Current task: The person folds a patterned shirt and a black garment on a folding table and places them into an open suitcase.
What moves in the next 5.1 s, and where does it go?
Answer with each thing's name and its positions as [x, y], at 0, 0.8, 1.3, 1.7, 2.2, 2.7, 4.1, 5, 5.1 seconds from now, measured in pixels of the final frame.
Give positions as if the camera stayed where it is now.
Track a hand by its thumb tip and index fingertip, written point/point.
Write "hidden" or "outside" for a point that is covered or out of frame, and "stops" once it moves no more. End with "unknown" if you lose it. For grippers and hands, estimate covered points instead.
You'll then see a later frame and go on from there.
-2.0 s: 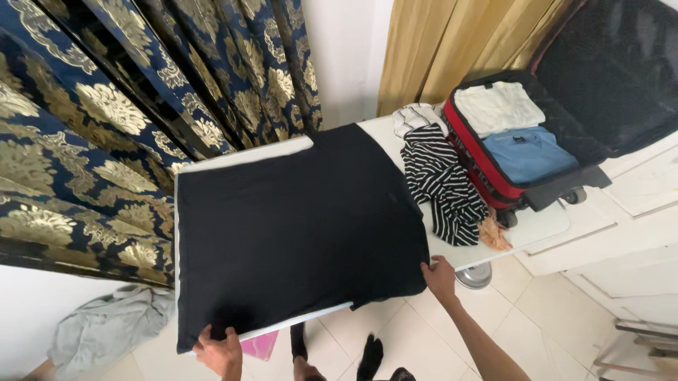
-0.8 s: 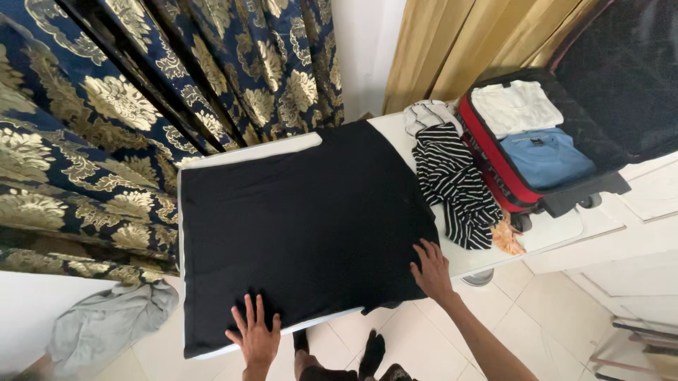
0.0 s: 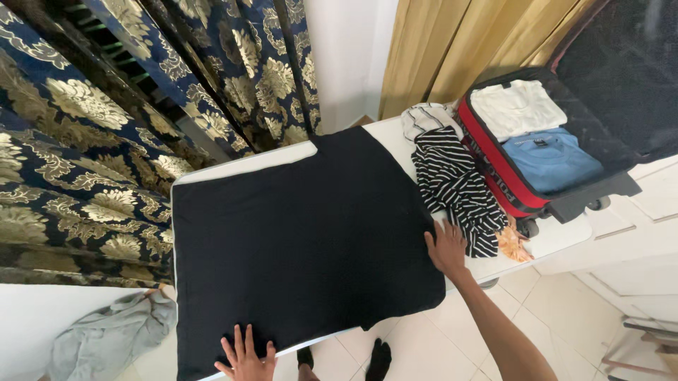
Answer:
black T-shirt: [307, 243] [310, 245] [310, 244] [311, 240] [305, 234] [302, 216] [299, 215] [299, 221] [301, 221]
left hand: [271, 341]/[248, 321] [210, 352]/[189, 350] [196, 353]/[179, 370] [180, 349]/[160, 365] [159, 334]/[160, 328] [173, 302]/[167, 296] [177, 271]/[168, 274] [186, 292]/[182, 274] [186, 293]/[182, 274]
right hand: [427, 235]/[436, 222] [429, 279]/[441, 282] [434, 279]/[445, 277] [437, 270]/[436, 265] [437, 243]/[434, 238] [421, 207]/[418, 202] [408, 219]/[409, 222] [402, 218]/[409, 218] [403, 214]/[410, 216]

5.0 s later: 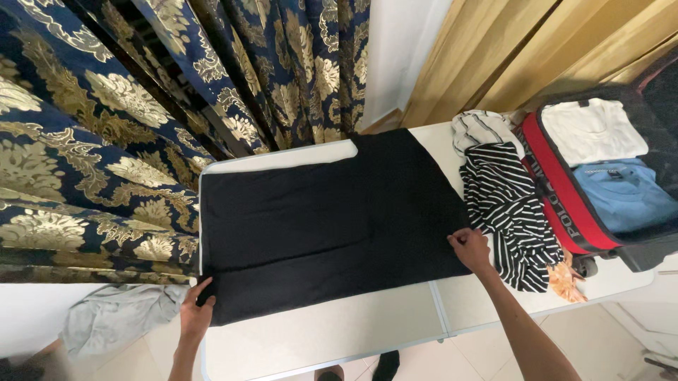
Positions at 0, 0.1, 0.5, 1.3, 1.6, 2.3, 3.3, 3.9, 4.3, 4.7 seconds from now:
black T-shirt: [337, 231] [339, 230] [340, 228] [340, 224] [342, 225] [342, 227] [343, 245] [343, 246] [345, 248] [348, 249]
left hand: [214, 296]/[211, 276] [213, 297]/[210, 277] [211, 286]/[212, 276] [213, 296]/[201, 265] [214, 296]/[200, 266] [206, 297]/[188, 292] [257, 319]/[246, 305] [302, 326]/[286, 305] [348, 313]/[332, 290] [350, 314]/[334, 289]
right hand: [448, 237]/[455, 237] [449, 233]/[456, 235] [452, 224]/[460, 231] [469, 235]/[460, 221] [469, 236]/[463, 221] [485, 259]/[484, 250] [480, 283]/[479, 271] [469, 287]/[471, 274] [379, 316]/[377, 290] [442, 310]/[445, 281]

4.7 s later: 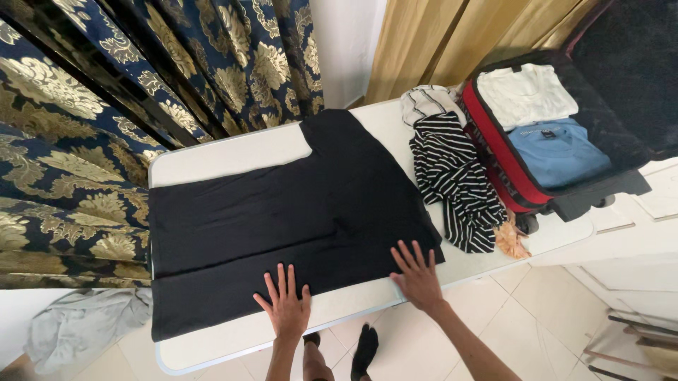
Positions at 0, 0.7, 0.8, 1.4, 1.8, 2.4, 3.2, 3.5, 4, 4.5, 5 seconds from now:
black T-shirt: [301, 228] [297, 228] [292, 229] [295, 224] [298, 229] [302, 232] [300, 243] [303, 236] [302, 240] [305, 235] [306, 231]
left hand: [306, 289]/[290, 267] [266, 283]/[245, 265] [244, 286]/[221, 268] [200, 292]/[175, 277] [241, 295]/[213, 282] [243, 299]/[213, 287] [295, 319]/[282, 297] [295, 321]/[283, 297] [296, 320]/[276, 298] [313, 302]/[287, 291] [312, 299]/[286, 292]
right hand: [391, 277]/[393, 249] [370, 262]/[376, 236] [368, 264]/[375, 237] [391, 250]/[402, 226] [391, 261]/[407, 231] [392, 267]/[410, 237] [404, 267]/[412, 242] [418, 272]/[416, 241] [432, 267]/[427, 242] [417, 236]/[411, 213] [414, 210]/[404, 188]

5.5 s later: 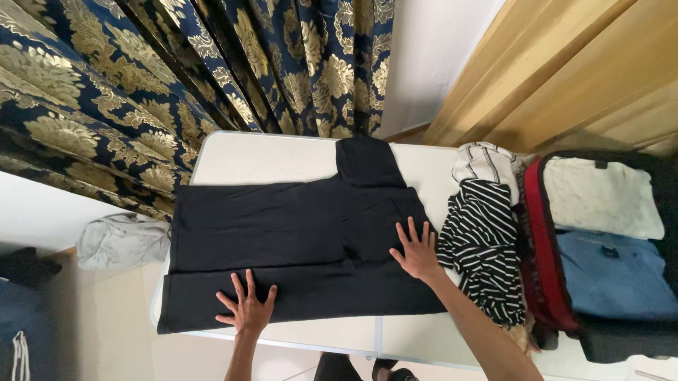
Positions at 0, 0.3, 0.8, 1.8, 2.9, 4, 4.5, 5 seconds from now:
left hand: [276, 290]/[248, 272] [272, 278]/[244, 263] [278, 306]/[253, 289] [300, 320]/[276, 300] [356, 244]/[340, 234] [349, 227]/[354, 230] [364, 300]/[368, 294] [359, 289]/[353, 276]
right hand: [391, 250]/[398, 223] [383, 233]/[389, 205] [400, 262]/[412, 237] [421, 299]/[430, 271] [413, 240]/[417, 231] [419, 218]/[411, 223] [428, 274]/[424, 270] [421, 293]/[419, 274]

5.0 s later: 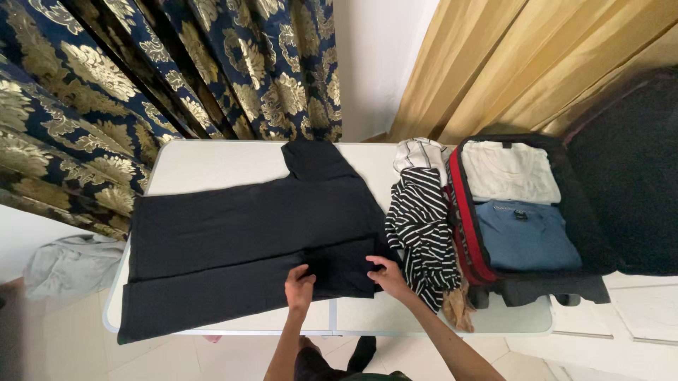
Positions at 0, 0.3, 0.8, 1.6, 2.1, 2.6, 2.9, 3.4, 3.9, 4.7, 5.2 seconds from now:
left hand: [312, 277]/[306, 266] [319, 274]/[321, 258] [320, 280]/[310, 256] [324, 296]/[314, 262] [326, 296]/[314, 261] [327, 296]/[313, 260] [312, 291]/[300, 265] [233, 299]/[215, 282] [225, 295]/[194, 283] [207, 300]/[183, 288] [209, 268]/[208, 258]
right hand: [368, 274]/[366, 257] [374, 264]/[372, 250] [377, 269]/[366, 250] [352, 282]/[345, 260] [345, 273]/[351, 248] [341, 282]/[348, 251] [345, 274]/[358, 243] [348, 277]/[361, 246] [354, 258]/[363, 243] [381, 249]/[383, 243] [362, 209]/[360, 209]

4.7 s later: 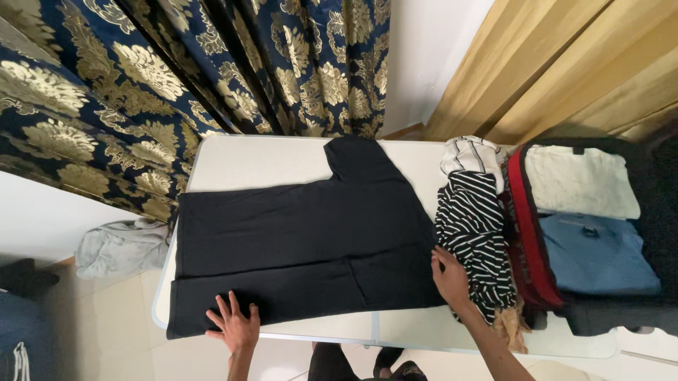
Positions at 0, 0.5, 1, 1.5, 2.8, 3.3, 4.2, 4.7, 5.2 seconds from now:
black T-shirt: [309, 248] [309, 248] [309, 248] [309, 251] [314, 254] [312, 252] [310, 268] [308, 268] [308, 276]
left hand: [253, 302]/[229, 289] [254, 269]/[251, 258] [238, 253]/[234, 243] [205, 239]/[183, 230] [182, 225]/[172, 217] [173, 236]/[170, 233] [179, 275]/[175, 273] [187, 281]/[181, 276] [179, 285]/[172, 280]
right hand: [434, 256]/[434, 250] [411, 212]/[409, 211] [398, 213]/[398, 204] [399, 185]/[403, 178] [408, 174]/[407, 171] [409, 181]/[407, 178] [418, 231]/[419, 232] [415, 244]/[417, 240] [419, 241]/[420, 238]

